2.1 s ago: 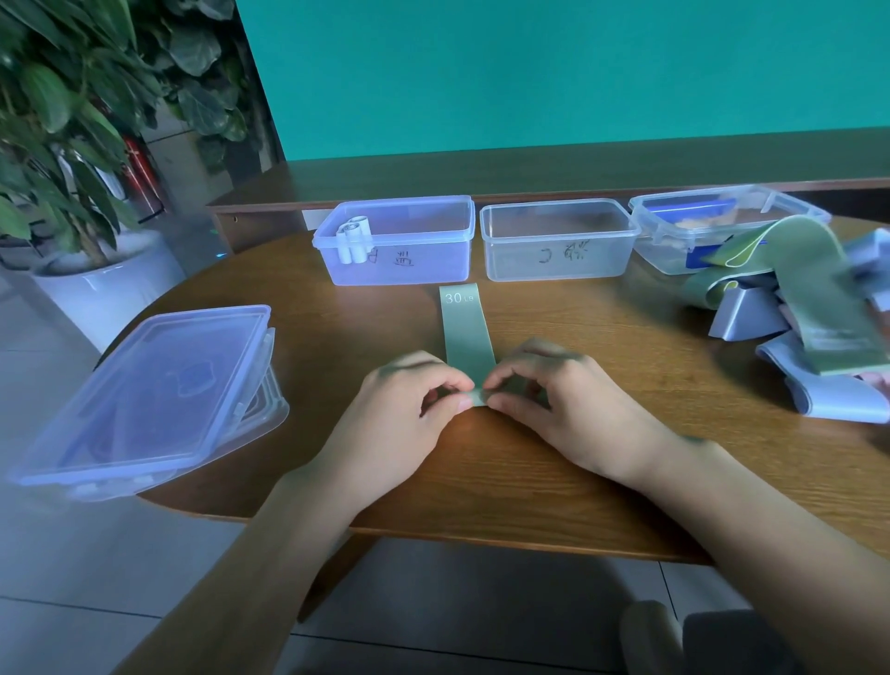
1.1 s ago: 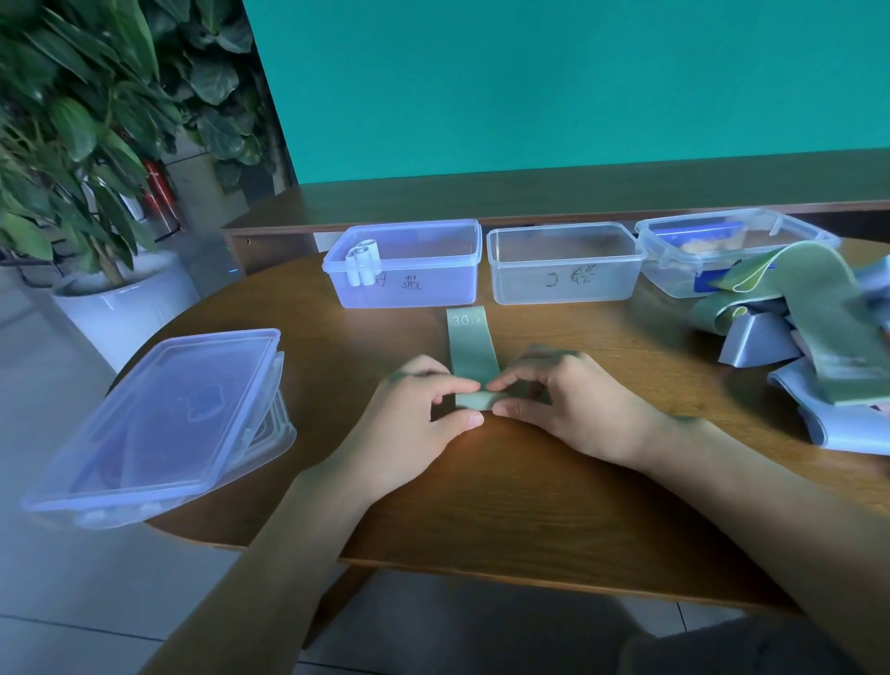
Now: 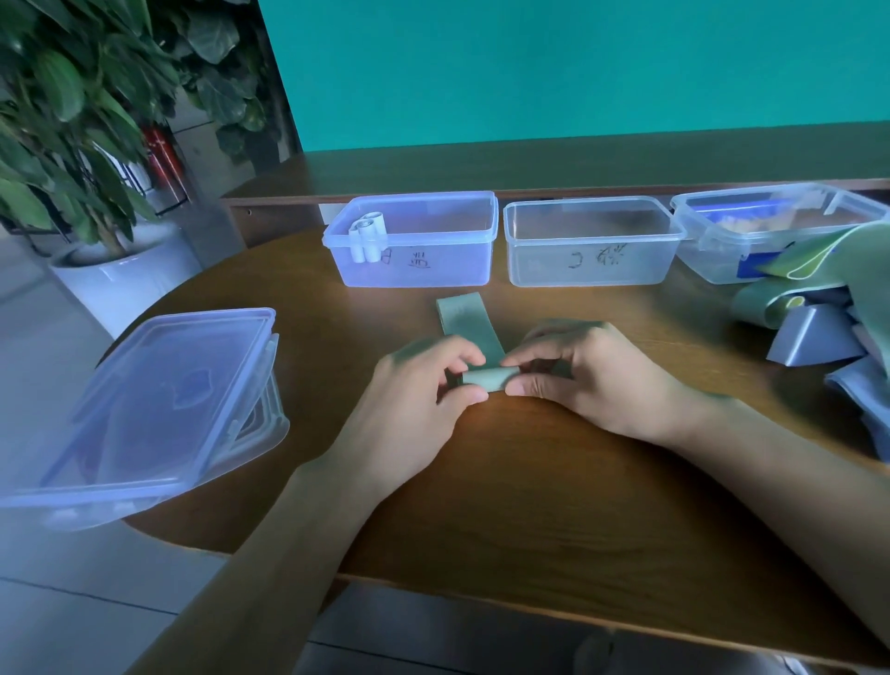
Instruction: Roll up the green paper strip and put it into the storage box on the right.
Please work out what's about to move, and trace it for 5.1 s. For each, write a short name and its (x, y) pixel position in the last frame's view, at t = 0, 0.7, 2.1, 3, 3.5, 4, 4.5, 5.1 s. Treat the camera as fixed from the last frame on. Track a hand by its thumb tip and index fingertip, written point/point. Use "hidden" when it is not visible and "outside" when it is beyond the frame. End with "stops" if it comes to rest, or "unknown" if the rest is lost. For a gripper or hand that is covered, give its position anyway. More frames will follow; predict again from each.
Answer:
green paper strip: (477, 351) (457, 385) (451, 362) (447, 345) (445, 336) (436, 314) (434, 299) (446, 293)
left hand: (486, 385)/(485, 361) (461, 424)/(456, 404) (453, 386)/(451, 347) (432, 361)/(435, 337) (427, 351)/(437, 324) (434, 325)/(428, 304) (427, 310)/(428, 294) (448, 307)/(442, 281)
right hand: (510, 388)/(498, 364) (491, 414)/(484, 406) (476, 385)/(459, 357) (462, 356)/(453, 325) (462, 342)/(452, 314) (459, 325)/(445, 299) (450, 305)/(453, 272) (459, 301)/(458, 289)

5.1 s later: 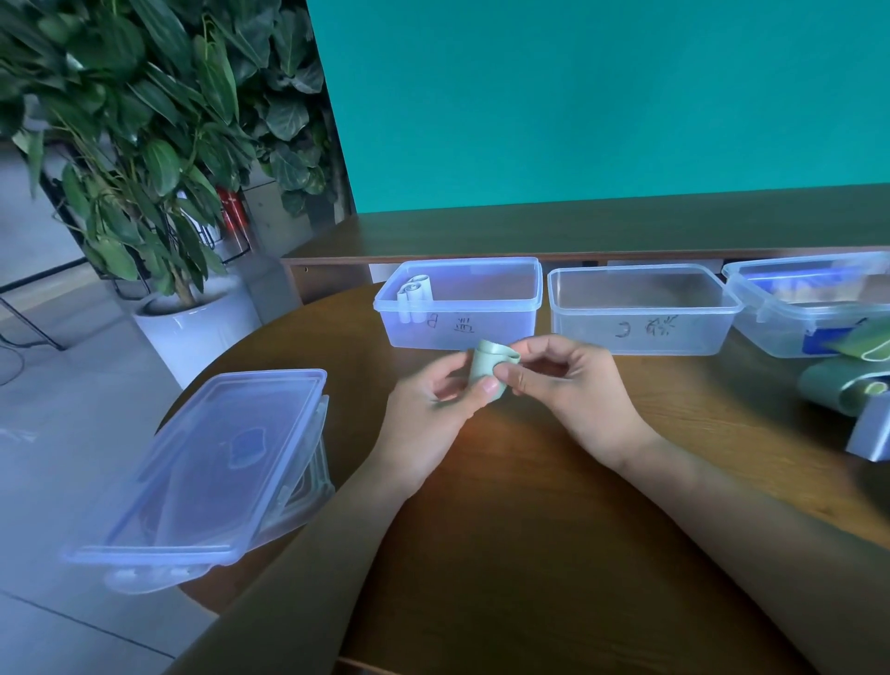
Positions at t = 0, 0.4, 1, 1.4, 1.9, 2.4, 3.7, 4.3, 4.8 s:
green paper strip: (491, 365) (482, 387) (491, 399) (494, 412) (494, 409) (495, 415) (497, 386) (475, 319) (500, 238)
left hand: (493, 379)/(488, 352) (496, 407)/(485, 353) (500, 417)/(487, 363) (506, 428)/(489, 358) (501, 426)/(486, 363) (499, 421)/(481, 364) (509, 408)/(475, 353) (473, 340)/(469, 312) (488, 256)/(483, 237)
right hand: (504, 374)/(503, 361) (505, 391)/(493, 374) (508, 408)/(494, 397) (515, 415)/(510, 413) (500, 422)/(507, 404) (507, 410)/(501, 412) (496, 390)/(495, 374) (505, 316)/(492, 302) (521, 229)/(515, 224)

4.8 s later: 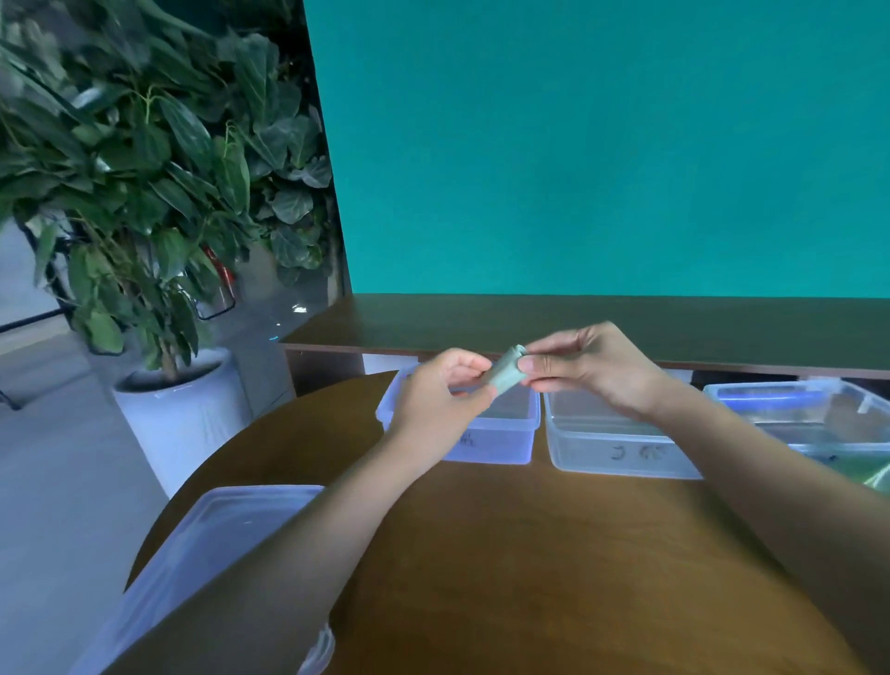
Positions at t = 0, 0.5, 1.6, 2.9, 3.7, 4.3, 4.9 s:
green paper strip: (505, 372) (711, 357) (781, 400) (684, 394) (691, 397) (692, 402) (693, 408)
green paper strip: (855, 469) (855, 469) (855, 469) (855, 469) (855, 469) (855, 469) outside
left hand: (493, 388)/(489, 370) (677, 373)/(675, 354) (788, 450)/(750, 450) (747, 442)/(731, 430) (738, 443)/(724, 417) (802, 455)/(789, 434) outside/(849, 467)
right hand: (525, 367)/(519, 358) (726, 356)/(723, 347) (787, 399)/(785, 387) (685, 406)/(682, 393) (706, 407)/(702, 395) (822, 405)/(812, 399) outside

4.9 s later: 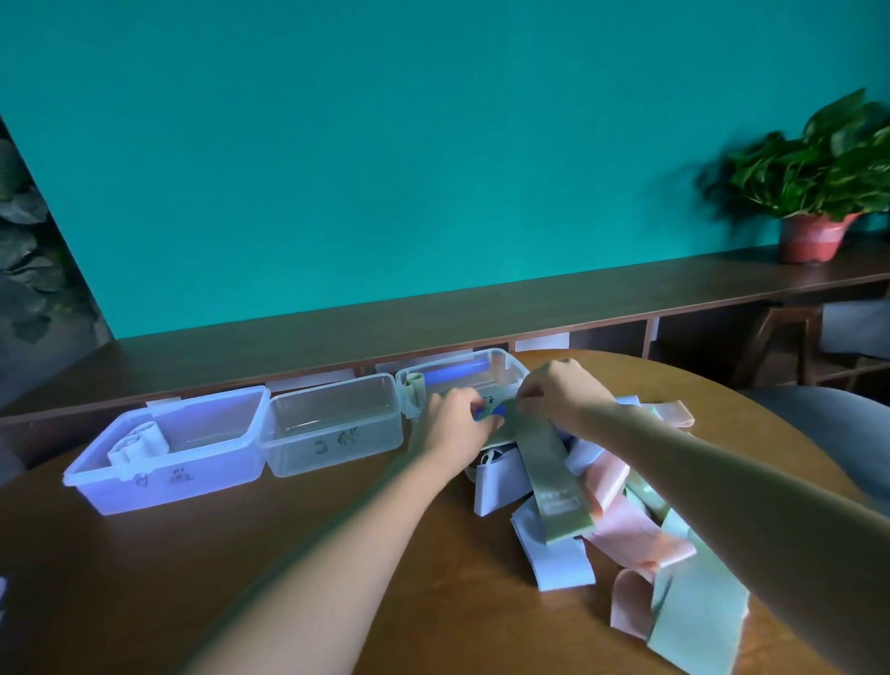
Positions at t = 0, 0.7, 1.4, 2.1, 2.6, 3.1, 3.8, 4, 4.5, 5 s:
green paper strip: (542, 459) (422, 457) outside (223, 619) (171, 665) (158, 668) (164, 667) (165, 662) (170, 654) (174, 644)
left hand: (502, 411)/(486, 407) (324, 403)/(335, 397) (65, 494)/(46, 457) (182, 508)/(185, 497) outside outside outside outside outside outside
right hand: (522, 403)/(518, 404) (405, 384)/(410, 392) (116, 668)/(125, 630) (231, 553)/(247, 530) outside outside outside outside outside outside

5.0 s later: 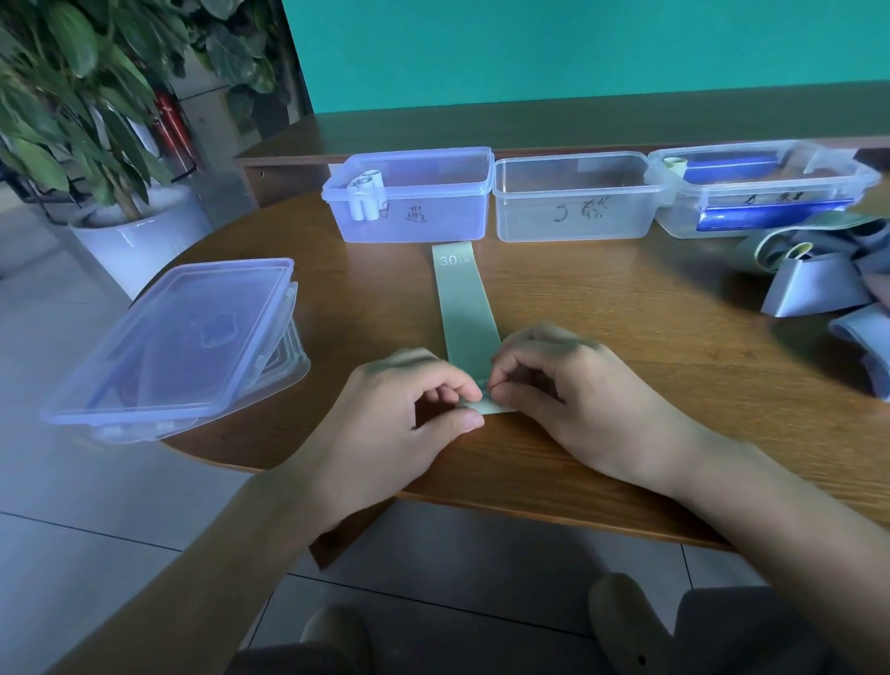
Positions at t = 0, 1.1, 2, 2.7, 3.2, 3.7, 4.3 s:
green paper strip: (469, 326) (466, 316) (462, 305) (460, 297) (460, 294) (460, 289) (459, 284)
left hand: (475, 411)/(478, 400) (473, 387)/(470, 374) (461, 353)/(468, 352) (465, 351)/(465, 336) (464, 342)/(464, 314) (459, 328)/(457, 306) (456, 322)/(460, 290)
right hand: (499, 392)/(494, 395) (493, 377)/(486, 366) (489, 354)/(476, 352) (483, 341)/(473, 327) (487, 341)/(476, 323) (487, 332)/(474, 310) (483, 320)/(470, 292)

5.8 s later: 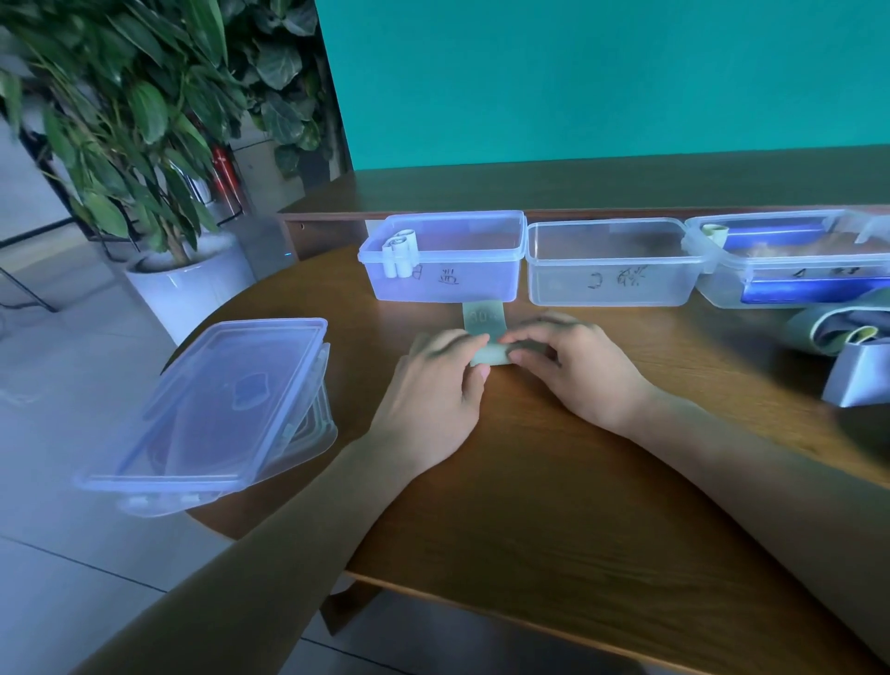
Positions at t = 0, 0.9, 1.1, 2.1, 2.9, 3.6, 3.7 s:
green paper strip: (487, 338) (486, 323) (487, 322) (485, 312) (490, 325) (486, 311) (487, 311)
left hand: (478, 363)/(483, 332) (477, 337)/(484, 311) (478, 332)/(485, 303) (475, 320)/(475, 300) (467, 322)/(474, 307) (474, 318)/(469, 294) (474, 314)/(470, 292)
right hand: (513, 351)/(499, 341) (508, 330)/(496, 316) (510, 326)/(497, 314) (505, 320)/(491, 294) (512, 324)/(496, 306) (506, 316)/(495, 291) (507, 314)/(496, 291)

